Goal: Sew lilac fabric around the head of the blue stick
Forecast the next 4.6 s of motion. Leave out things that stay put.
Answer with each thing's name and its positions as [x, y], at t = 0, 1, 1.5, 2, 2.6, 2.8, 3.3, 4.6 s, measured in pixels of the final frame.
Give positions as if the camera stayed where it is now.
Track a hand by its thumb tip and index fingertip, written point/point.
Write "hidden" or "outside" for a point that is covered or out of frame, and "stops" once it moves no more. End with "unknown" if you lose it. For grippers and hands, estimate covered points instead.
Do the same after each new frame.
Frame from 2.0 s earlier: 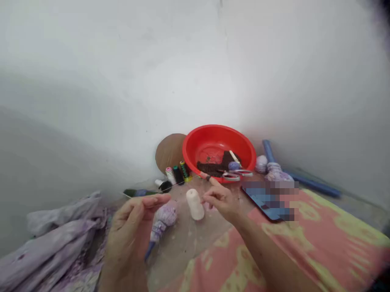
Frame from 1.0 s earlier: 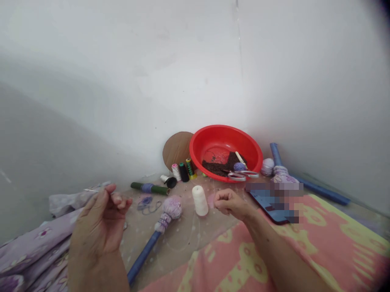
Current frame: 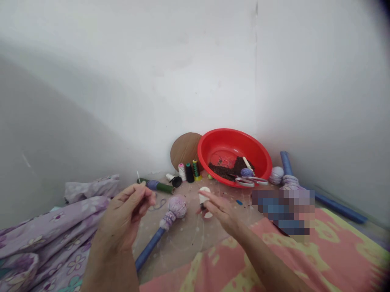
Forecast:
sewing needle: [139, 178] [113, 179] [124, 178] [111, 180] [181, 192] [200, 195] [212, 198] [230, 183]
length of white thread: hidden [165, 189] [165, 196] [166, 204] [189, 196] [194, 199] [209, 205] [185, 196]
left hand: [149, 188]/[150, 196] [129, 194]/[122, 202] [139, 190]/[135, 198] [123, 190]/[122, 192] [176, 194]/[173, 213] [202, 204]/[200, 221] [212, 206]/[212, 220] [136, 202]/[135, 206]
right hand: [208, 203]/[199, 193] [205, 189]/[198, 190] [215, 179]/[206, 180] [210, 207]/[203, 209] [205, 196]/[197, 192] [202, 202]/[192, 196] [214, 204]/[209, 202] [231, 185]/[229, 186]

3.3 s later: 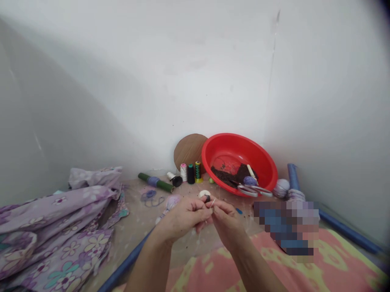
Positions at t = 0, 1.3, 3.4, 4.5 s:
sewing needle: [213, 203] [233, 189] [225, 193] [231, 189]
length of white thread: [209, 209] [185, 197] [190, 200] [221, 213]
left hand: [213, 211]/[211, 225] [137, 196]/[136, 200] unknown
right hand: [214, 209]/[210, 206] [233, 192]/[231, 192] [225, 197]/[223, 197] [232, 193]/[228, 192]

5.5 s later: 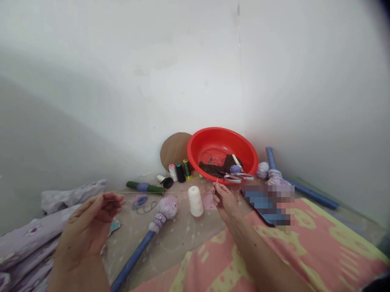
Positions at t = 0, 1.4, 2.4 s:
length of white thread: [177, 193] [203, 198] [193, 191]
left hand: [109, 197]/[110, 197] [195, 204]/[192, 215] [172, 205]/[168, 215]
right hand: [216, 185]/[215, 186] [215, 192]/[212, 191] [226, 178]/[226, 178]

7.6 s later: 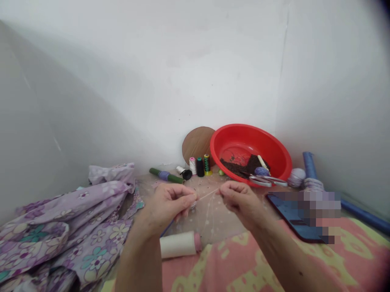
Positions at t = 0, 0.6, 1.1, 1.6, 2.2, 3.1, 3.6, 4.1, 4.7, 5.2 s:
length of white thread: [208, 195] [221, 182] [209, 185] [215, 190] [219, 196] [219, 186] [216, 196] [215, 203] [215, 196] [209, 204]
left hand: [198, 196]/[196, 205] [194, 198]/[185, 209] [188, 183]/[186, 192] [205, 194]/[203, 204] [209, 201]/[203, 212] [199, 192]/[193, 201] [209, 198]/[204, 205] [214, 202]/[208, 212] [209, 203]/[207, 212] [203, 211]/[203, 220]
right hand: [222, 188]/[220, 196] [252, 167]/[247, 169] [231, 187]/[230, 195] [225, 193]/[219, 185] [231, 191]/[229, 198] [240, 181]/[238, 185] [230, 194]/[223, 187] [219, 201]/[219, 207] [227, 189]/[226, 194] [220, 194]/[218, 200]

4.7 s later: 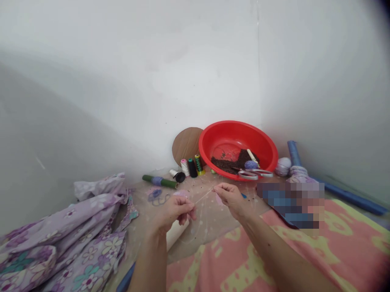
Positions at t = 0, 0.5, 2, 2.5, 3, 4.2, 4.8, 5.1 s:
scissors with grey handles: [251, 174] [251, 174] hidden [242, 221] [230, 238] [238, 221] [250, 173] [250, 175]
length of white thread: [204, 197] [200, 206] [189, 221] [188, 221] [188, 222] [188, 220] hidden hidden
left hand: [197, 205]/[197, 214] [193, 214]/[194, 222] [177, 209]/[180, 205] [176, 209]/[179, 206] [177, 209]/[181, 205] [178, 210]/[180, 206] [183, 212]/[186, 211] [183, 214]/[185, 214]
right hand: [215, 188]/[215, 193] [210, 194]/[210, 200] unknown

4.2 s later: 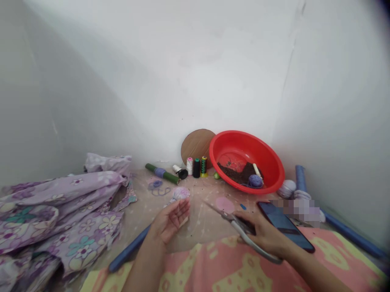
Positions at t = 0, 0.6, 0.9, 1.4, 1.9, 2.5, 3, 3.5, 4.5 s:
large white thread spool: hidden hidden hidden hidden hidden [176, 223] [174, 224] [185, 214] [190, 170]
scissors with grey handles: [240, 228] [254, 186] [254, 187] [259, 188] stops
length of white thread: [190, 216] hidden hidden hidden [194, 214] [206, 212] [218, 205] [219, 204] hidden
left hand: [181, 203]/[184, 200] [186, 207]/[189, 206] [187, 208]/[189, 208] [189, 209]/[190, 213] [191, 211]/[191, 219] [179, 203]/[178, 202] [176, 209]/[170, 206] [186, 221]/[184, 211] [188, 174]/[187, 169]
right hand: [241, 230]/[233, 214] [248, 182]/[254, 184] [248, 183]/[255, 184] [205, 204]/[198, 199] [195, 212]/[196, 219] [216, 198]/[216, 208] [230, 193]/[227, 198] [231, 192]/[227, 198] [225, 195]/[223, 203]

